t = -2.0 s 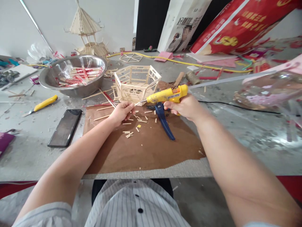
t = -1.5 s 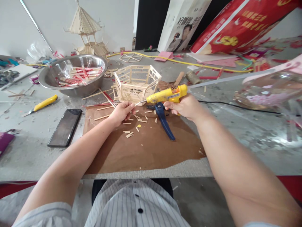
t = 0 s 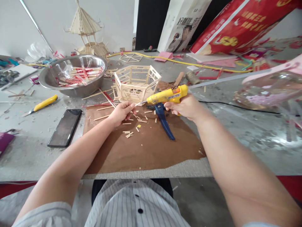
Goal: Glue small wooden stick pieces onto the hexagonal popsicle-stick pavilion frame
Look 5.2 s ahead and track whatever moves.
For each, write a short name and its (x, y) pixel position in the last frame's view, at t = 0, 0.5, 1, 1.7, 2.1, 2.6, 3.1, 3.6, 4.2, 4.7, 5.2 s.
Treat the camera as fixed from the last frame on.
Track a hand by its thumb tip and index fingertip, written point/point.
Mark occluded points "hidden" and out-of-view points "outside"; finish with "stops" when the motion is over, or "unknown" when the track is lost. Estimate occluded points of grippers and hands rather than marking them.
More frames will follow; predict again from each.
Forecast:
yellow hot glue gun: (171, 95) (185, 85) hidden hidden (185, 93) stops
short wooden stick piece: (138, 104) (136, 103) (122, 106) (116, 99) (117, 98) stops
left hand: (135, 104)/(134, 110) (134, 103)/(131, 109) (122, 108)/(121, 113) (116, 103)/(113, 105) (117, 103)/(113, 104) (117, 103)/(114, 104) (117, 103)/(115, 103) (119, 102)/(116, 103) stops
right hand: (162, 104)/(166, 104) (176, 91)/(177, 95) unknown

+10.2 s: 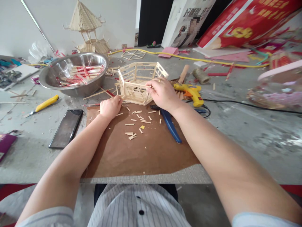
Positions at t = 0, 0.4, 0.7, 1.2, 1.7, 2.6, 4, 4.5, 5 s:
left hand: (121, 101)/(118, 100) (122, 100)/(118, 101) (120, 102)/(116, 102) (117, 103)/(115, 105) (128, 114)/(130, 114) (128, 115)/(130, 116) (137, 118)/(136, 117) (142, 108)/(142, 112) (134, 109)/(132, 114)
right hand: (148, 88)/(144, 90) (148, 88)/(144, 90) (149, 87)/(144, 82) (149, 91)/(146, 93) (141, 111)/(140, 112) (144, 115)/(142, 115) (149, 117)/(149, 116) (142, 107)/(145, 105) (188, 87)/(192, 87)

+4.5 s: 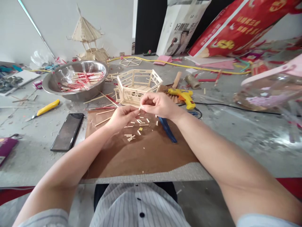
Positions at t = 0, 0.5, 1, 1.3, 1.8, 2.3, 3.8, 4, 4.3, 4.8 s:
yellow hot glue gun: (185, 95) (183, 93) (192, 82) (195, 77) (173, 95) (167, 99) stops
left hand: (140, 111)/(140, 114) (133, 112)/(132, 117) (137, 116)/(134, 119) (136, 116)/(134, 119) (132, 111)/(131, 115) stops
right hand: (141, 110)/(143, 108) (182, 92)/(185, 92) (190, 88)/(199, 85) (181, 88)/(183, 84) (163, 106)/(164, 104) (158, 107)/(161, 107) stops

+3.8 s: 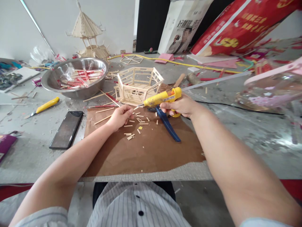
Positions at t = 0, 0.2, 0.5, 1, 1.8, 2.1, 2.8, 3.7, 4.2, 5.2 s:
yellow hot glue gun: (166, 97) (167, 97) (167, 97) (167, 97) (167, 97) (167, 97) (167, 97) (184, 96) (192, 96) (192, 96)

